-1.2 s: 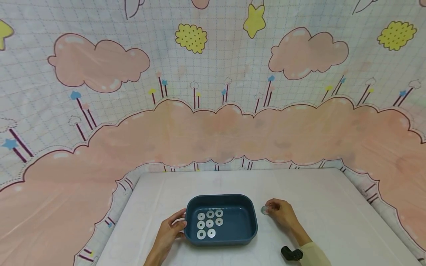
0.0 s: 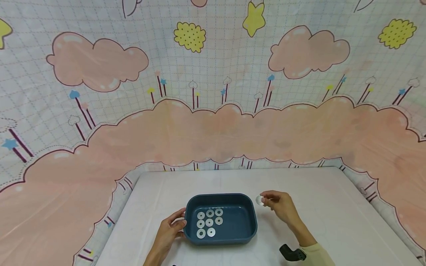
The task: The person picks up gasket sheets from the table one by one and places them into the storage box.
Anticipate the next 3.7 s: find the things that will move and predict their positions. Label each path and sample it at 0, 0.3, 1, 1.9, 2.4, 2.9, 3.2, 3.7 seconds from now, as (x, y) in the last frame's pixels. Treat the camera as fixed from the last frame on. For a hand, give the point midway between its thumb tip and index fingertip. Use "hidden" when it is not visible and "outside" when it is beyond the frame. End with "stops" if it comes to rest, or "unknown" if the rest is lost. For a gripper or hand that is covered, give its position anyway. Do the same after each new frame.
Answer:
round silver metal gasket: (260, 200) (255, 200) (240, 204) (227, 211) (223, 218) (221, 226) (221, 228) (221, 231)
right hand: (257, 197) (252, 197) (237, 201) (224, 208) (220, 215) (218, 223) (218, 225) (218, 227)

